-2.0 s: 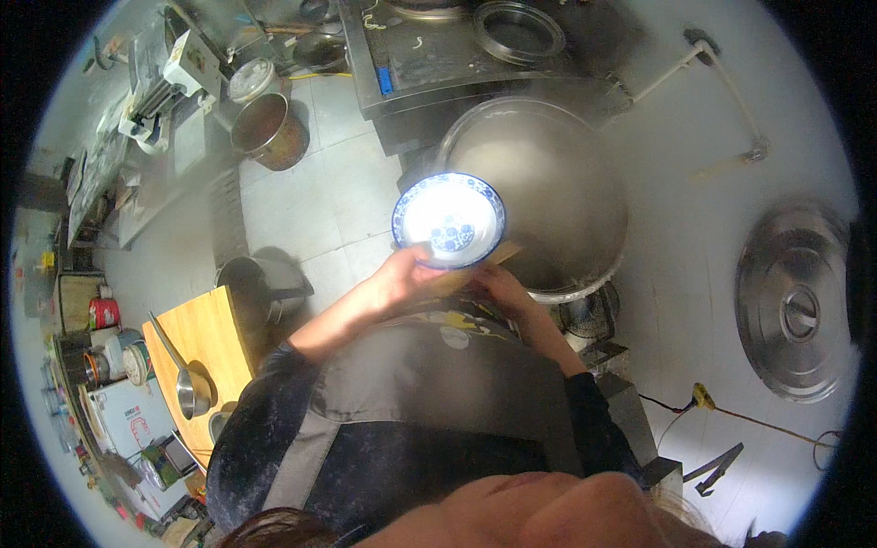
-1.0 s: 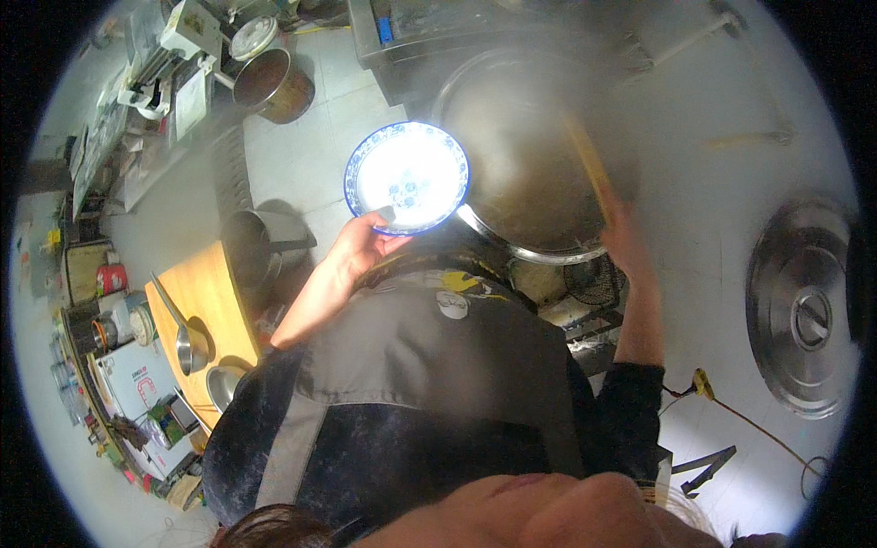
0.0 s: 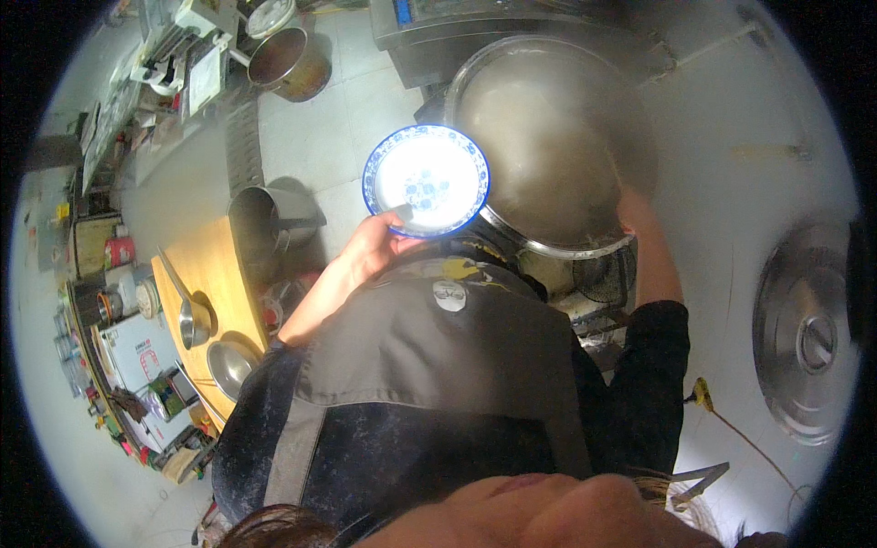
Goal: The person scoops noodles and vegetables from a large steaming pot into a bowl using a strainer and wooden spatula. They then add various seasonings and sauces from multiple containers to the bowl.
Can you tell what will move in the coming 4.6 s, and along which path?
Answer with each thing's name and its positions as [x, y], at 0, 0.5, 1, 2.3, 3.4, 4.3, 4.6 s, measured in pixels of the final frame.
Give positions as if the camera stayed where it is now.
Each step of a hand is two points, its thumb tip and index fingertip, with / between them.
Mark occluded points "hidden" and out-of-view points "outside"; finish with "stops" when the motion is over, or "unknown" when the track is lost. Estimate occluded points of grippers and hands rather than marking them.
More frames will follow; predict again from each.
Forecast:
strainer with wooden handle: [606, 153] [579, 221] [522, 219] [510, 160] [511, 114] [593, 181] [563, 209]
right hand: [627, 204]/[622, 190] [586, 259]/[588, 265] [552, 240]/[542, 241] [554, 210]/[533, 204] [553, 198]/[551, 169] [611, 235]/[609, 233] [584, 253]/[582, 255]

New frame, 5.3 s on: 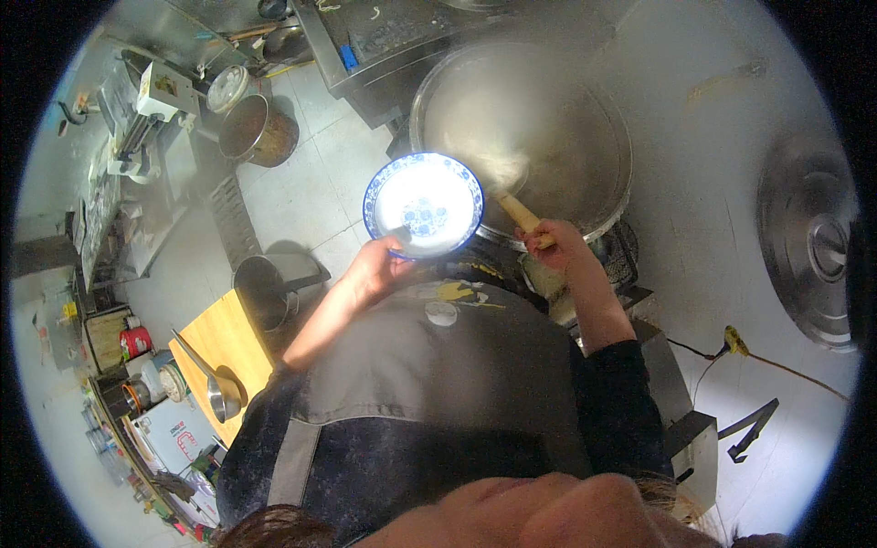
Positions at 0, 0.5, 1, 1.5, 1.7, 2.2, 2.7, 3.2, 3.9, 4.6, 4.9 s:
blue and white porcelain bowl: [423, 205] [408, 191] [419, 190] [466, 185] [462, 185] [474, 195] [462, 202] [467, 199] [466, 198] [428, 206] [427, 207]
strainer with wooden handle: [506, 200] [585, 140] [498, 143] hidden hidden hidden [498, 223] [512, 209] [529, 215] [568, 196] [578, 196]
metal water tap handle: [755, 70] [755, 70] [755, 70] [755, 70] [755, 70] [757, 62] [761, 67] [754, 44] [786, 75] stops
left hand: [400, 245]/[410, 243] [393, 238]/[406, 233] [401, 236]/[415, 224] [437, 220]/[449, 220] [432, 223]/[441, 222] [447, 235]/[450, 226] [447, 245]/[454, 239] [454, 237]/[459, 233] [450, 235]/[461, 232] [402, 247]/[418, 239] [395, 248]/[410, 239]
right hand: [535, 226]/[525, 225] [603, 213]/[607, 189] [501, 227]/[512, 197] [457, 264]/[444, 257] [521, 260]/[513, 248] [737, 57]/[739, 41] [757, 63]/[753, 46] [743, 39]/[745, 27] [537, 218]/[523, 216] [567, 282]/[581, 249] [589, 300]/[600, 273]

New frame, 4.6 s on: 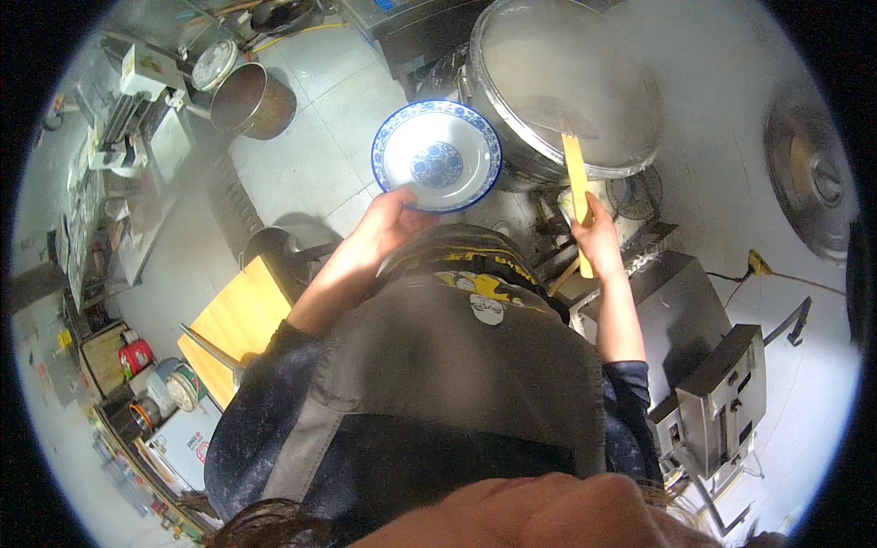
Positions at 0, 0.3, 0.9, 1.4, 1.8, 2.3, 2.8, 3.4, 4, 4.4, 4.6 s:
blue and white porcelain bowl: [437, 156] [437, 157] [490, 96] [491, 132] [473, 169] [469, 171] [456, 172] [463, 153] [459, 166] stops
strainer with wooden handle: [570, 140] [579, 140] [608, 118] [606, 115] [609, 111] [610, 111] [597, 118] [543, 122] [538, 119] [514, 123] [518, 116]
left hand: [417, 198]/[429, 190] [410, 199]/[422, 190] [440, 124]/[435, 82] [464, 168]/[470, 165] [454, 213]/[472, 210] [448, 211]/[468, 206] [437, 216]/[450, 209] [469, 197]/[471, 190] [447, 206]/[454, 197] [443, 207]/[450, 201] [441, 209]/[449, 202]
right hand: [578, 221]/[587, 190] [599, 238]/[606, 211] [593, 220]/[598, 211] [590, 217]/[596, 211] [590, 217]/[597, 210] [588, 215]/[594, 212] [622, 182]/[622, 184] [569, 135]/[570, 137] [577, 154]/[574, 150] [525, 143]/[522, 136] [531, 141]/[522, 141]

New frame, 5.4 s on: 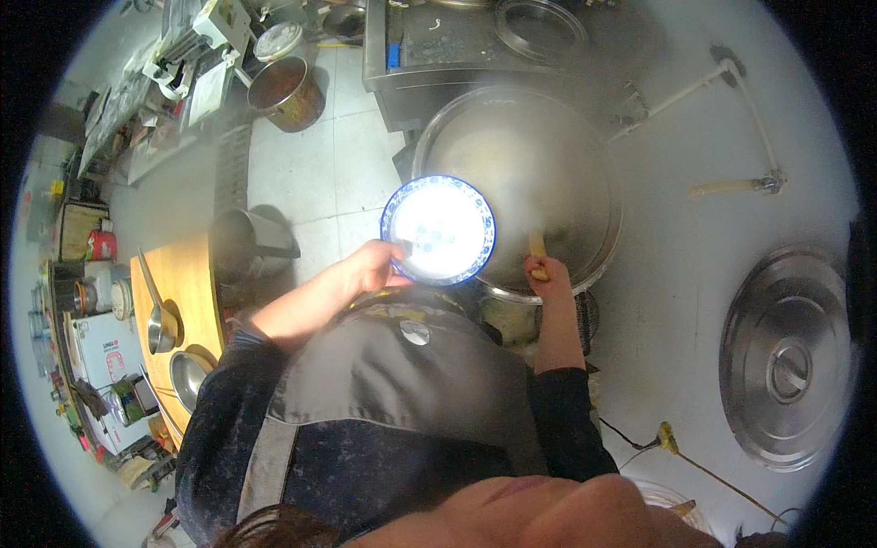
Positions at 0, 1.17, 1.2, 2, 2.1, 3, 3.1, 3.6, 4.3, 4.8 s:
strainer with wooden handle: [534, 230] [504, 233] [505, 234] [519, 202] [516, 214] [520, 205] [523, 204] [530, 201] [531, 169] [562, 222]
right hand: [534, 258]/[531, 253] [503, 237]/[501, 236] [504, 237]/[502, 236] [502, 307]/[502, 305] [495, 313]/[495, 311] [498, 334]/[501, 319] [505, 337]/[505, 322] [517, 317]/[520, 300] [544, 229]/[544, 208] [559, 275]/[563, 266]

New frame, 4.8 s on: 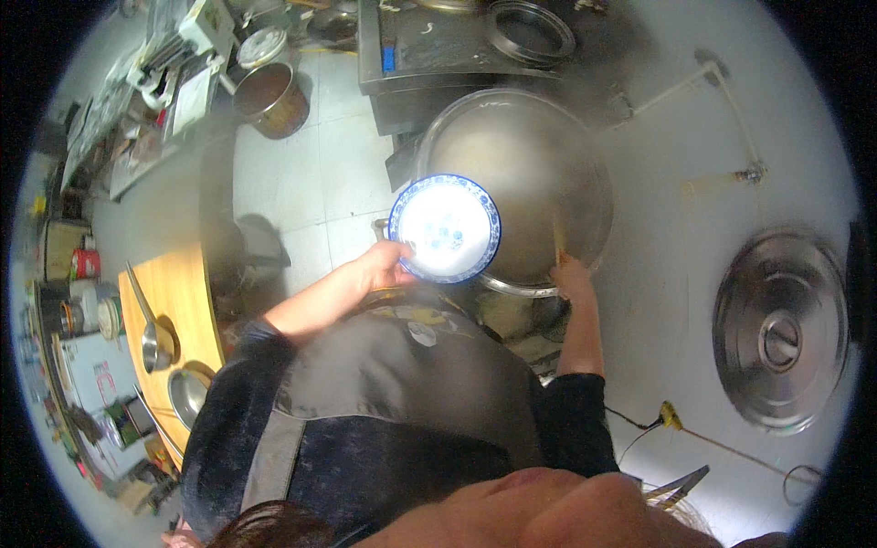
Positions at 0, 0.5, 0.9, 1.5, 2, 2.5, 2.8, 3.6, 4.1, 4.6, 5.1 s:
blue and white porcelain bowl: [444, 229] [440, 213] [433, 210] [422, 209] [424, 214] [427, 215] [431, 217] [424, 217] [412, 211] [396, 240] [399, 240]
strainer with wooden handle: [558, 216] [502, 253] [449, 258] [440, 256] [454, 248] [462, 250] [467, 251] [495, 231] [477, 243] [482, 235] [531, 228]
left hand: [412, 254]/[422, 249] [409, 240]/[421, 239] [391, 238]/[407, 238] [381, 243]/[390, 237] [390, 243]/[397, 249] [395, 254]/[401, 251] [400, 251]/[410, 251] [395, 251]/[417, 261] [382, 250]/[406, 253] [349, 279]/[370, 270] [365, 274]/[383, 273]
right hand: [557, 268]/[561, 259] [456, 317]/[473, 301] [412, 301]/[407, 285] [728, 162]/[751, 158] [746, 163]/[753, 154] [747, 159]/[750, 148] [743, 156]/[752, 149] [623, 182]/[624, 168] [423, 278]/[416, 266] [436, 293]/[459, 281] [495, 327]/[507, 310]

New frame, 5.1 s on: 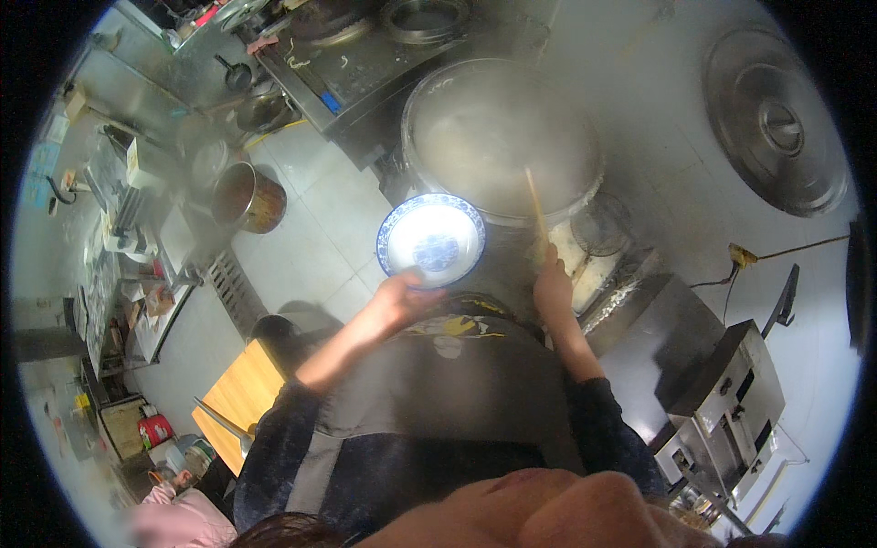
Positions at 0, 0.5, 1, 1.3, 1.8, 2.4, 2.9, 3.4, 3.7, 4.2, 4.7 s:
blue and white porcelain bowl: [430, 241] [429, 242] [429, 239] [423, 236] [410, 214] [412, 220] [431, 193] [438, 201] [451, 194] stops
strainer with wooden handle: [529, 171] [549, 153] [537, 145] [535, 155] [497, 170] hidden hidden [472, 186] [489, 186] [483, 185] [475, 185]
left hand: [417, 283]/[432, 277] [422, 283]/[433, 276] [420, 283]/[434, 278] [418, 272]/[432, 271] [405, 256]/[427, 242] [414, 277]/[416, 260] [428, 228]/[436, 231] [429, 244]/[433, 240] [440, 236]/[443, 231] stops
right hand: [549, 270]/[551, 250] [556, 249]/[564, 241] [537, 247]/[538, 243] [527, 242]/[532, 227] [442, 227]/[437, 211] [370, 220]/[363, 208] [387, 110]/[378, 99] outside outside [661, 0]/outside outside

